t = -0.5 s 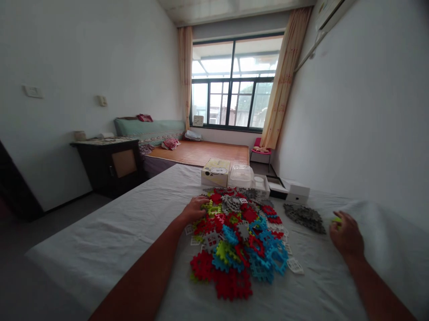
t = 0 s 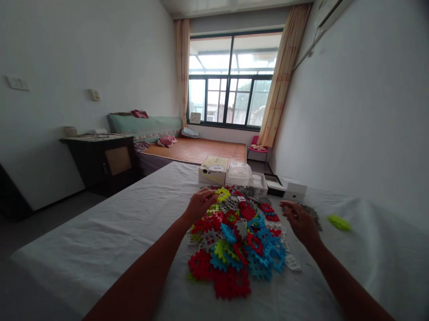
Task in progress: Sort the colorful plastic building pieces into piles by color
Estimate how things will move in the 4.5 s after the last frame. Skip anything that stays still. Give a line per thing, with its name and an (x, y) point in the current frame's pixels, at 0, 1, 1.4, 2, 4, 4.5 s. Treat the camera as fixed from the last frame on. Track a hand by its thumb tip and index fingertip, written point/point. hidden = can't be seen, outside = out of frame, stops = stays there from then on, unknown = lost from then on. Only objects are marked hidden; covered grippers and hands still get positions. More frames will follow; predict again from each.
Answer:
lime green gear piece: (223, 193) (343, 222) hidden hidden hidden hidden
red gear piece: hidden hidden hidden (234, 212) (398, 262) (410, 269)
left hand: (217, 197)/(219, 195) (223, 204)/(228, 202) (215, 221)/(227, 216) (229, 208)/(230, 208) (227, 207)/(230, 208) (225, 205)/(227, 206)
right hand: (286, 209)/(282, 204) (352, 224)/(349, 225) unknown

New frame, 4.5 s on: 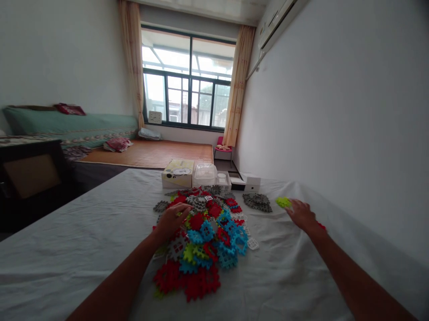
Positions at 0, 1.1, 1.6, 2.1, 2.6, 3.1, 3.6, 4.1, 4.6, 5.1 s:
red gear piece: hidden (233, 223) (293, 204) (318, 223) hidden hidden hidden hidden hidden hidden
red gear piece: (197, 221) (197, 220) (196, 221) (199, 214) (221, 213) (308, 212) hidden hidden hidden hidden
red gear piece: hidden hidden hidden hidden hidden hidden hidden (237, 213) (263, 201) (311, 221)
left hand: (191, 209)/(194, 210) (196, 228)/(200, 215) (196, 217)/(197, 212) (195, 210)/(196, 208) (202, 217)/(204, 215) (196, 211)/(199, 211) (196, 220)/(198, 214) (202, 228)/(207, 209) (205, 223)/(210, 210) (179, 204)/(182, 201)
right hand: (285, 208)/(285, 203) (234, 225)/(230, 216) (288, 200)/(284, 199) unknown

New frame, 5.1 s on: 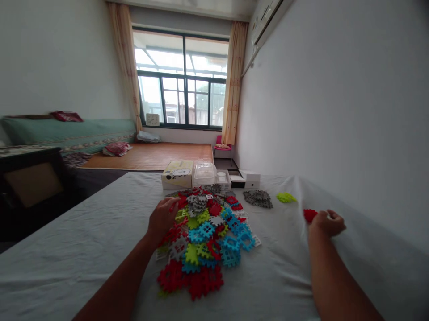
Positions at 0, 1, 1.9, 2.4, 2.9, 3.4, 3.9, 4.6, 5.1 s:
red gear piece: hidden hidden (267, 201) (272, 207) (317, 214) hidden hidden hidden hidden
red gear piece: hidden hidden hidden hidden hidden (238, 215) (287, 196) hidden hidden
left hand: (179, 204)/(182, 201) (178, 220)/(184, 213) (205, 221)/(208, 218) (196, 215)/(199, 212) (196, 214)/(198, 211) (204, 215)/(202, 214) (207, 223)/(211, 221) (200, 224)/(201, 221) (198, 225)/(200, 221)

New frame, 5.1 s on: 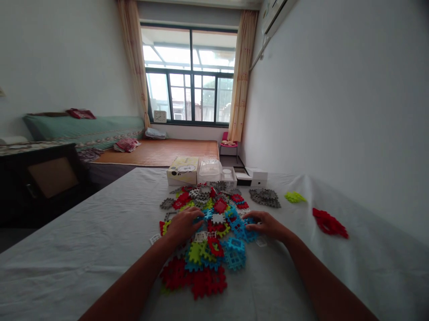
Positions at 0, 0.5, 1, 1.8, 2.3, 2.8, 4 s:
red gear piece: hidden (219, 227) (221, 225) (282, 197) (323, 217) hidden hidden
left hand: (202, 222)/(204, 218) (208, 223)/(210, 220) (216, 234)/(214, 226) (210, 217)/(213, 216) (204, 215)/(208, 214) stops
right hand: (248, 229)/(243, 219) (224, 226)/(220, 219) (230, 220)/(225, 219) (285, 195)/(284, 193) (310, 198)/(306, 196) (233, 238)/(225, 228) unknown

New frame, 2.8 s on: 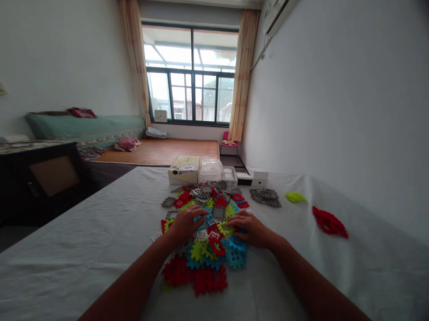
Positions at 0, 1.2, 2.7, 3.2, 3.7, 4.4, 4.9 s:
lime green gear piece: hidden hidden (200, 250) (200, 250) (200, 250) (205, 231) (258, 192)
left hand: (205, 217)/(211, 216) (203, 216)/(209, 215) (203, 215)/(208, 214) (202, 215)/(206, 214) (205, 221)/(209, 221) (206, 224)/(207, 225) (204, 212)/(205, 214)

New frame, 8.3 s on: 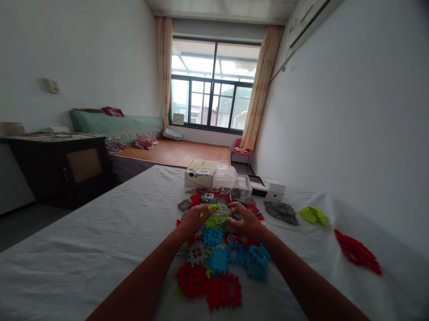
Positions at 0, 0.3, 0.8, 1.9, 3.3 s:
lime green lattice piece: hidden (231, 233) (235, 228) (318, 212) hidden
lime green gear piece: (211, 209) (208, 207) (208, 206) (225, 217) hidden
left hand: (212, 211)/(214, 209) (208, 207)/(207, 212) (209, 208)/(204, 216) (220, 218)/(222, 216) (209, 224)/(209, 218)
right hand: (228, 220)/(228, 208) (239, 212)/(236, 215) (237, 223)/(237, 221) (245, 221)/(239, 211) (234, 226)/(226, 216)

